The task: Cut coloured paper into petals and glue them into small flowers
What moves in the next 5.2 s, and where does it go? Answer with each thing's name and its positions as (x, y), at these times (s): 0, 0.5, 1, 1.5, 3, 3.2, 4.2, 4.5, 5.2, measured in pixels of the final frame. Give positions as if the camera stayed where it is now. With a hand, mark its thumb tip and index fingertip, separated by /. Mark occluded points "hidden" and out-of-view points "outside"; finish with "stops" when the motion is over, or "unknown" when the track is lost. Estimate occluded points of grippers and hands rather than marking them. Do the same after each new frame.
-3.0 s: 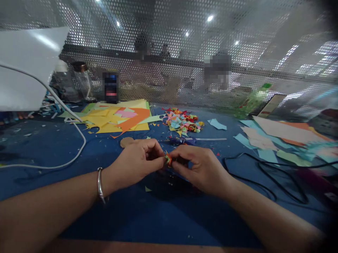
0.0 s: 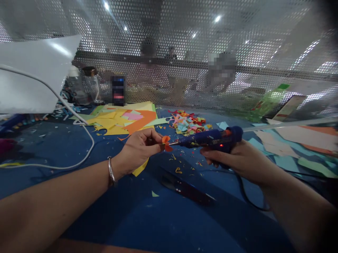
small orange paper flower: (166, 143) (168, 146) (168, 146) (168, 146) (169, 148) stops
blue hot glue gun: (217, 139) (216, 140) (216, 140) (215, 139) (195, 145) stops
left hand: (169, 147)/(160, 144) (169, 151)/(161, 146) (171, 151)/(162, 146) (170, 152)/(162, 146) (169, 152)/(165, 150) stops
right hand: (201, 152)/(209, 162) (202, 152)/(204, 159) (204, 152)/(210, 160) (204, 151)/(210, 161) (183, 173)/(186, 172) (185, 172)/(185, 174) (185, 170)/(179, 172) (185, 170)/(184, 172) (185, 168)/(185, 170)

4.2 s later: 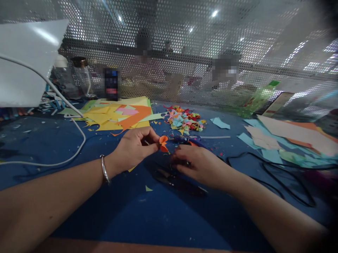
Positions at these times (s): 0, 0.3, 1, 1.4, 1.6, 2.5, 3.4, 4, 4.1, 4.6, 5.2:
small orange paper flower: (163, 143) (163, 144) (164, 144) (163, 143) (163, 143) (163, 144) (166, 145) (167, 149) (167, 150) (167, 151) (167, 147)
small yellow paper curl: (171, 165) (171, 165) (171, 162) (168, 164) (167, 168) (169, 165) (171, 151) stops
left hand: (162, 146)/(159, 146) (162, 146)/(158, 145) (162, 147)/(159, 145) (161, 147)/(159, 145) (161, 147)/(159, 146) (162, 147)/(159, 146) (158, 148)/(162, 150) (159, 152)/(159, 154) stops
right hand: (178, 165)/(173, 166) (179, 164)/(178, 166) (178, 162)/(178, 164) (178, 165)/(173, 165) (179, 162)/(177, 165) (174, 162)/(171, 165) (173, 153)/(175, 157) (173, 155)/(175, 159) (174, 155)/(175, 160) (174, 155)/(175, 160) (173, 154)/(173, 157)

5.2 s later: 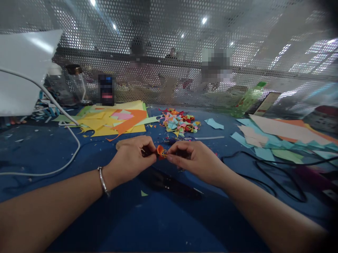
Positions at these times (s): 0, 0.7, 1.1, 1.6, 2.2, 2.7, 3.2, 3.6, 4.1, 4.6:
small orange paper flower: (161, 151) (161, 148) (162, 148) (195, 126) (178, 133) stops
left hand: (154, 155)/(153, 157) (157, 152)/(153, 153) (158, 154)/(154, 155) (158, 145)/(153, 149) (128, 118)/(124, 119) (136, 135)/(138, 134) stops
right hand: (167, 157)/(168, 161) (169, 156)/(168, 158) (171, 153)/(171, 158) (198, 125)/(199, 130) (210, 117)/(203, 123) (201, 120)/(199, 126) (186, 131)/(188, 133) (183, 134)/(178, 133) (181, 133)/(177, 133) (179, 133)/(177, 134)

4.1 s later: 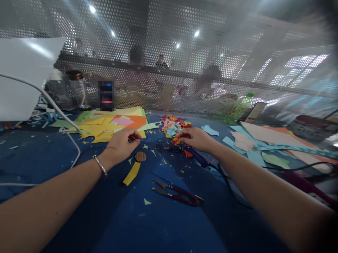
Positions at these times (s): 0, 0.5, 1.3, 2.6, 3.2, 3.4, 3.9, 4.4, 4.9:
small orange paper flower: (176, 141) (175, 141) (182, 129) hidden hidden hidden hidden hidden hidden
orange paper strip: (136, 122) (136, 122) (136, 122) (141, 102) (113, 108) (127, 115) (142, 128) (144, 129) (148, 130)
round wooden disc template: (123, 153) (123, 153) (123, 153) (123, 153) (127, 157) (145, 154) (162, 146) (161, 145) (163, 150)
left hand: (139, 141)/(141, 141) (138, 140)/(140, 141) (122, 130)/(127, 125) (137, 123)/(131, 118) (124, 117)/(125, 119) (138, 128)/(139, 133) (163, 145)/(167, 145) (160, 148)/(167, 146) (162, 147)/(168, 151)
right hand: (181, 139)/(177, 140) (178, 139)/(177, 140) (181, 127)/(181, 127) (159, 163)/(157, 165) (130, 163)/(130, 154) (147, 163)/(148, 147) (163, 152)/(165, 140) (164, 154)/(167, 138) (166, 158)/(165, 143)

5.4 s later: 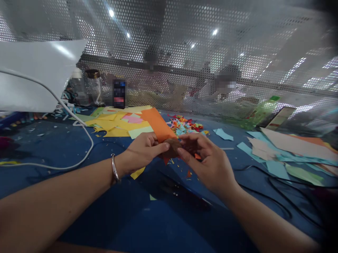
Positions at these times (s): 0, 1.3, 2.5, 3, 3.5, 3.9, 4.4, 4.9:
orange paper strip: (159, 127) (164, 124) (163, 123) (169, 124) (170, 124) (170, 123) (171, 124) (175, 124)
round wooden disc template: (172, 147) (166, 139) (164, 140) (172, 146) stops
dark red thread snips: (183, 193) (177, 192) (184, 152) (186, 146) stops
left hand: (174, 147)/(175, 149) (170, 143)/(171, 142) (171, 141)/(171, 140) (180, 147)/(178, 141) (183, 148)/(181, 143) (183, 147)/(182, 142) (182, 148)/(182, 143) (182, 149)/(181, 146)
right hand: (179, 150)/(180, 140) (181, 196)/(185, 191) (183, 156)/(186, 160) (186, 145)/(187, 154) (188, 144)/(190, 154) (188, 143)/(192, 154) stops

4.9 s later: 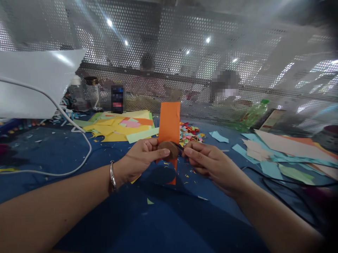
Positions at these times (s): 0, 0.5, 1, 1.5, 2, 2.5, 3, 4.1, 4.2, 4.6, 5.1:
orange paper strip: (170, 129) (174, 127) (179, 125) (183, 124) (184, 128) (186, 130) (187, 131) (185, 133) (183, 134) (186, 133) (192, 135)
left hand: (176, 153)/(176, 149) (175, 152)/(175, 148) (173, 152)/(173, 146) (171, 151)/(168, 147) (173, 153)/(172, 149) (172, 154)/(172, 151) (175, 155)/(173, 157) (175, 154)/(174, 161) (176, 155)/(174, 162) (178, 155)/(173, 162) (178, 158)/(171, 163)

